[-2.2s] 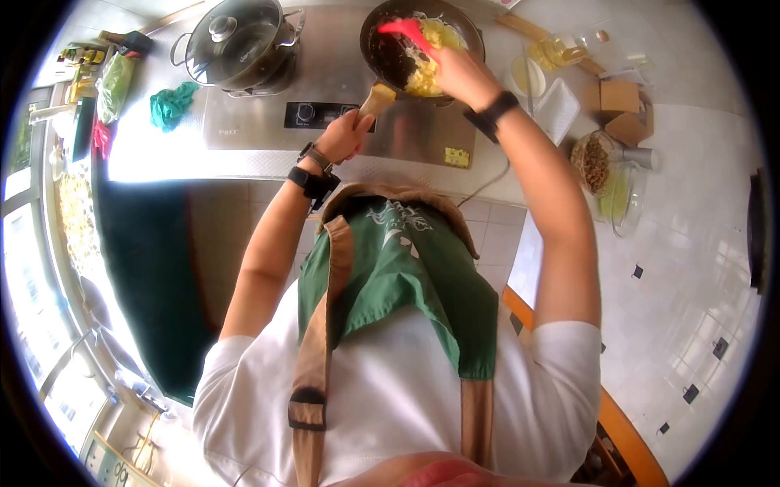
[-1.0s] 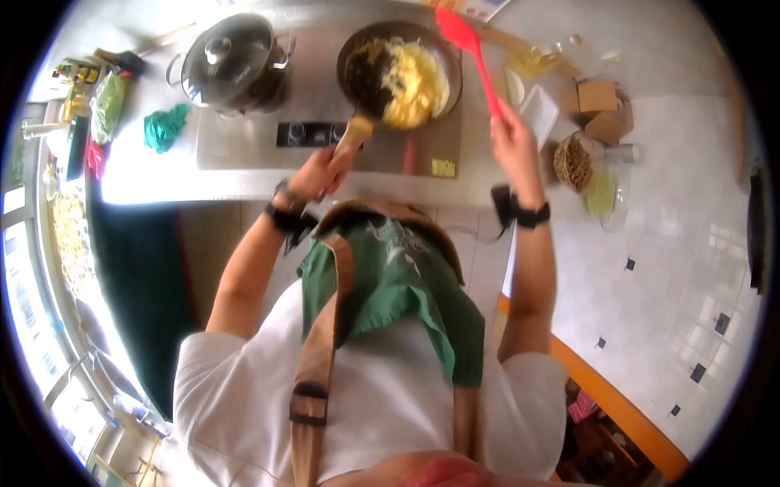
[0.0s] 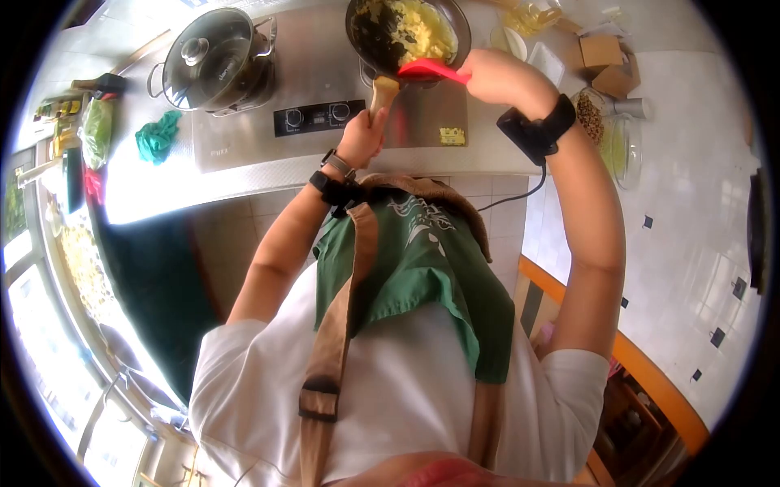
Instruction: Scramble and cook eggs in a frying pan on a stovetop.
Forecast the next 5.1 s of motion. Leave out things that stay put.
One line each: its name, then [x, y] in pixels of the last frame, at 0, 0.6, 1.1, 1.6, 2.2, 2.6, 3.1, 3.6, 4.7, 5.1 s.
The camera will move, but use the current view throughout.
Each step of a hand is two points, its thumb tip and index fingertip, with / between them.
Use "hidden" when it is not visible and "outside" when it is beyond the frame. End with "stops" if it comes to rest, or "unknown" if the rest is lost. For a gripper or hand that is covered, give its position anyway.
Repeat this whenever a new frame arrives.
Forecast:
red spatula: [440, 69] [454, 42] [439, 39] [456, 29] [455, 25] [419, 61] [412, 42] [470, 38] [396, 3] [405, 16]
scrambled eggs: [420, 30] [411, 17] [398, 10] [396, 11] [382, 39] [368, 29] [372, 26] [377, 33] [377, 30] [388, 51]
right hand: [475, 79]/[467, 77] [480, 75]/[477, 69] [477, 69]/[466, 51] [478, 28]/[475, 40] [502, 62]/[496, 45] [459, 75]/[451, 66] [448, 49]/[451, 50] [493, 52]/[491, 51] [426, 26]/[429, 27] [439, 40]/[445, 43]

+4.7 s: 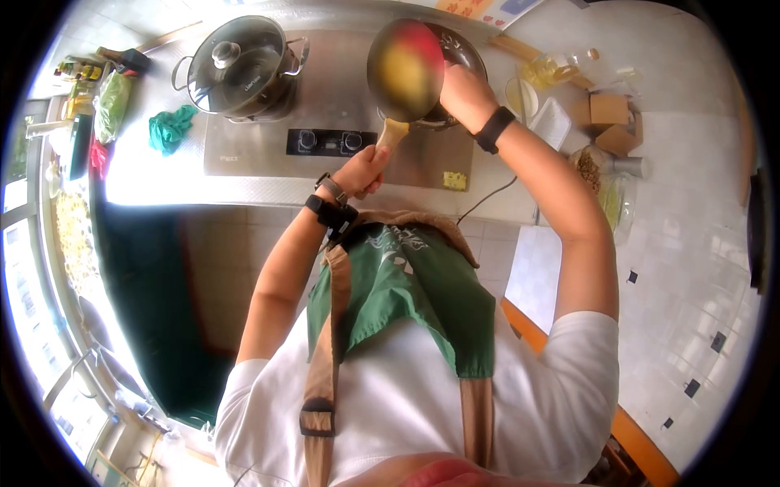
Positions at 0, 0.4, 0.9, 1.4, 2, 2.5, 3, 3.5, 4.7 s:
red spatula: [427, 47] [432, 62] [437, 79] [454, 55] [425, 62] [431, 80] [451, 101] [474, 105] [455, 58]
scrambled eggs: [403, 71] [410, 93] [410, 100] [411, 97] [414, 97] [427, 107] [431, 115] [433, 112] [431, 108]
right hand: [450, 75]/[453, 76] [460, 91]/[465, 95] [465, 99]/[466, 103] [474, 81]/[476, 81] [452, 93]/[451, 87] [472, 108]/[460, 93] [492, 117]/[480, 108] [504, 124]/[498, 115] [478, 83]/[477, 83]

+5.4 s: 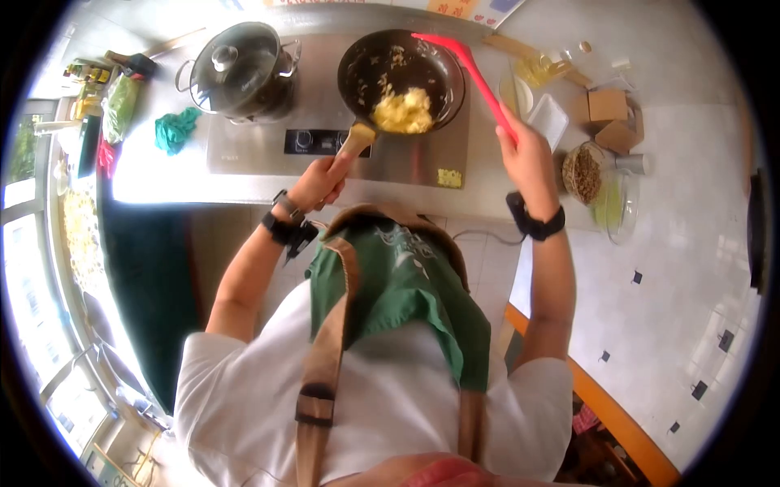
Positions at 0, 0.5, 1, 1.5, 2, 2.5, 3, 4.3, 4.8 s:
dark frying pan with wooden handle: [401, 82] [434, 60] [412, 75] stops
red spatula: [472, 69] [496, 90] [458, 77] [450, 75] [437, 88] [458, 102] [451, 84] [471, 102] [482, 91]
scrambled eggs: [403, 112] [449, 78] [406, 64] [408, 88] [391, 77] [412, 106] [406, 100] [402, 101] [400, 97]
left hand: [355, 146]/[350, 171] [378, 123]/[372, 150] [364, 138]/[357, 162] stops
right hand: [500, 122]/[501, 100] [527, 147]/[524, 123] [484, 118]/[476, 100] [476, 116]/[471, 96] [471, 123]/[462, 104] [498, 130]/[484, 112] [486, 115]/[474, 99] [515, 115]/[499, 101] [522, 111]/[513, 94]

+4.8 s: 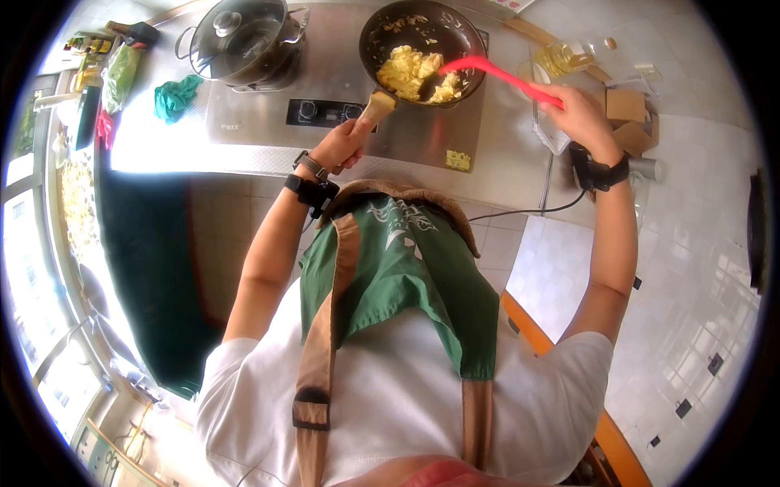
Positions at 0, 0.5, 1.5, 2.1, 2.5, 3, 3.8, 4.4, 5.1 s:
red spatula: [502, 75] [448, 68] [427, 47] [481, 66] [441, 90] [431, 84] [446, 76] [471, 92] [477, 86]
scrambled eggs: [413, 73] [394, 52] [393, 59] [421, 78] [432, 78] [426, 73] [412, 74] [417, 69] [417, 69]
right hand: [544, 101]/[535, 82] [497, 92]/[483, 73] [462, 82]/[455, 62] [510, 112]/[505, 99] [482, 114]/[473, 100] [465, 101]/[463, 98] [472, 100]/[471, 87] [495, 128]/[481, 136] [491, 133]/[489, 136]

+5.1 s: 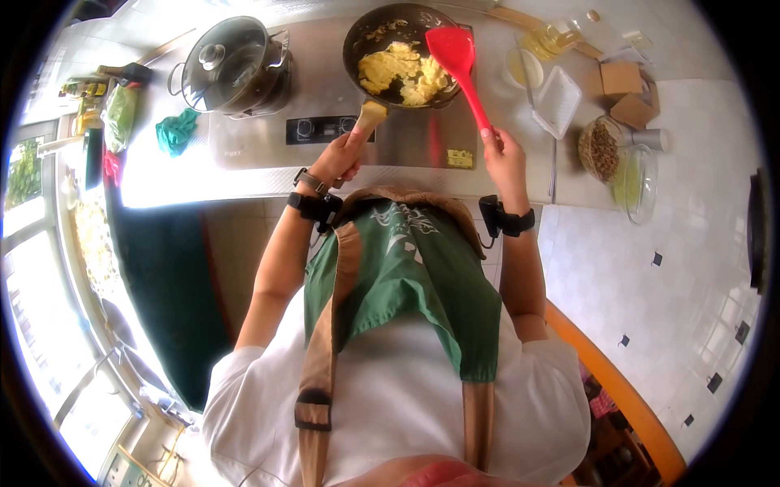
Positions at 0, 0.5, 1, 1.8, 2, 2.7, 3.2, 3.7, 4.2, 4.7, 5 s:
red spatula: [466, 80] [461, 85] [468, 74] [443, 57] [441, 56] [468, 73] [421, 72] [438, 85] stops
scrambled eggs: [403, 73] [403, 73] [408, 63] [417, 74] [417, 75] [418, 78] [425, 79] stops
pair of metal chopsticks: [526, 77] [526, 77] [526, 77] [526, 77] [526, 77] [526, 77] [526, 77] [526, 70] [521, 67] [516, 136] [522, 147]
left hand: [359, 123]/[363, 146] [359, 123]/[363, 146] [358, 109]/[357, 132] [354, 118]/[358, 130] [354, 118]/[357, 132] [354, 119]/[359, 131] [337, 128]/[345, 129] [321, 141]/[312, 138] [373, 164]/[355, 154] [376, 144]/[358, 135] [349, 117]/[325, 117]
right hand: [484, 127]/[484, 130] [480, 130]/[481, 132] [484, 125]/[491, 115] [487, 99]/[473, 77] [480, 94]/[470, 73] [493, 124]/[492, 103] [455, 112]/[463, 90] [527, 79]/[541, 71] [519, 84]/[526, 85] [522, 164]/[524, 154] [526, 174]/[528, 168]

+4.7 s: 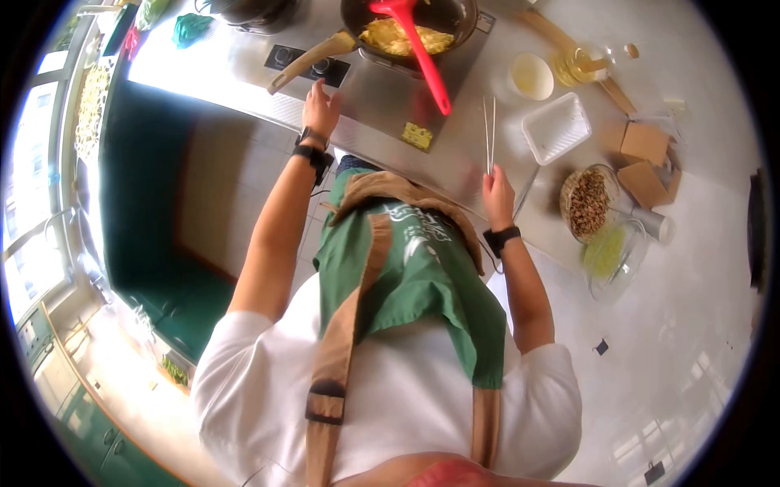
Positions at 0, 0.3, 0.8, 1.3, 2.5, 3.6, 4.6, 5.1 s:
red spatula: [420, 51] [420, 51] [420, 51] [420, 51] [414, 29] [445, 15] [447, 73] [444, 54]
scrambled eggs: [403, 38] [403, 38] [403, 38] [403, 38] [403, 38] [403, 38] [385, 30] [396, 5]
small white bowl: [531, 77] [531, 77] [531, 77] [532, 77] [407, 109] stops
pair of metal chopsticks: [490, 138] [495, 155] [491, 164] stops
left hand: [337, 90]/[323, 75] [331, 60]/[311, 54] [329, 66]/[323, 52] [301, 92]/[290, 78] [322, 49]/[316, 69] [318, 70]/[305, 93] [310, 70]/[295, 91] [314, 75]/[300, 96]
right hand: [486, 170]/[493, 162] [489, 185]/[495, 181] [504, 142]/[514, 139] [522, 86]/[518, 85] [427, 84]/[430, 53] [477, 56]/[477, 35] [475, 83]/[468, 83] [466, 79]/[464, 80]

